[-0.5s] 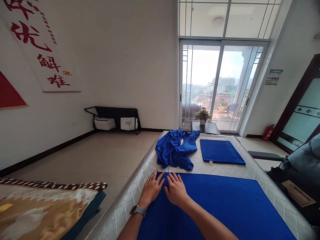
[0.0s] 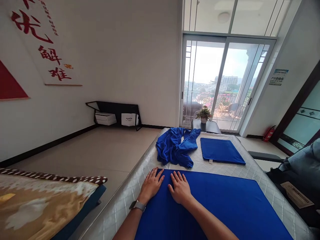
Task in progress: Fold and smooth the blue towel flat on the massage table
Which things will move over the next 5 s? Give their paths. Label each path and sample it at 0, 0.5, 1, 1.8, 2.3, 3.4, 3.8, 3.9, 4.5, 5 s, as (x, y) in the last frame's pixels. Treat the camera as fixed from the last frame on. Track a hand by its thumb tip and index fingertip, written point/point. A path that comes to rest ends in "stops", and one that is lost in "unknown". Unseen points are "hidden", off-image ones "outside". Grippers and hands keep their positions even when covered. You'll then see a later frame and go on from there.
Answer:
right hand: (168, 185)/(171, 174) (197, 183)/(198, 174) (221, 185)/(222, 176) (245, 186)/(248, 179) (246, 186)/(243, 182) (163, 185)/(165, 174) (171, 185)/(172, 174) (177, 184)/(178, 174) (228, 184)/(228, 176) (245, 185)/(245, 178)

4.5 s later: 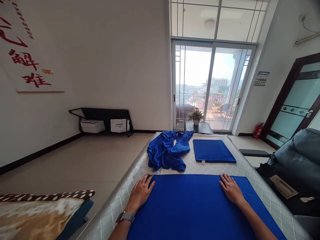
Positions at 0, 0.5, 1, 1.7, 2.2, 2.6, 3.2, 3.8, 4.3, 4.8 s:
right hand: (221, 183)/(220, 175) (237, 183)/(237, 176) (236, 183)/(234, 176) (156, 194)/(158, 183) (171, 189)/(174, 178) (205, 186)/(208, 176) (237, 184)/(241, 177) (240, 184)/(242, 178) (164, 206)/(168, 190) (161, 208)/(167, 191)

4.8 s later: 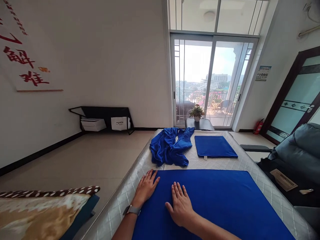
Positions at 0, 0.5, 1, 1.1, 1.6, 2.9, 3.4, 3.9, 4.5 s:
right hand: (167, 201)/(171, 186) (210, 189)/(215, 178) (245, 189)/(247, 185) (245, 189)/(247, 184) (194, 183)/(195, 173) (230, 174)/(232, 168) (163, 204)/(166, 187) (176, 201)/(179, 184) (234, 196)/(238, 184)

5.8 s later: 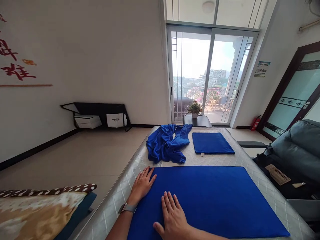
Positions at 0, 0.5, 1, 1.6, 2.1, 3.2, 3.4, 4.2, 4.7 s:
right hand: (156, 225)/(162, 197) (219, 203)/(224, 189) (254, 208)/(252, 198) (184, 194)/(186, 182) (175, 183)/(178, 172) (238, 174)/(239, 167) (227, 172)/(227, 165) (162, 187)/(165, 174) (201, 178)/(202, 168)

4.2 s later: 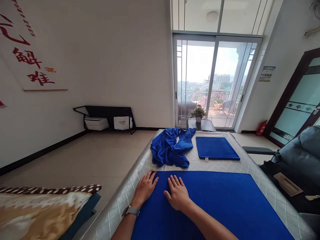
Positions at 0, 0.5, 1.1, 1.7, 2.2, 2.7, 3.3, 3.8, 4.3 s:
right hand: (165, 191)/(168, 178) (204, 184)/(206, 173) (243, 182)/(246, 175) (214, 182)/(214, 174) (166, 189)/(170, 176) (184, 186)/(187, 175) (239, 182)/(242, 175) (246, 183)/(249, 176) (193, 191)/(197, 180)

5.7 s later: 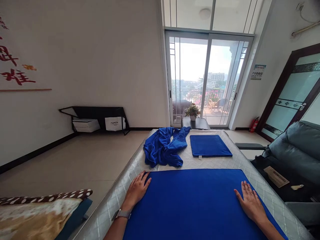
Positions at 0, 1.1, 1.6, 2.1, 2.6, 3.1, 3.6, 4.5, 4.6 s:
right hand: (233, 194)/(237, 184) (154, 225)/(160, 198) (177, 215)/(181, 193) (238, 204)/(242, 192) (226, 198)/(224, 187) (158, 197)/(162, 181) (187, 182)/(190, 172) (235, 174)/(236, 169) (232, 172)/(234, 166)

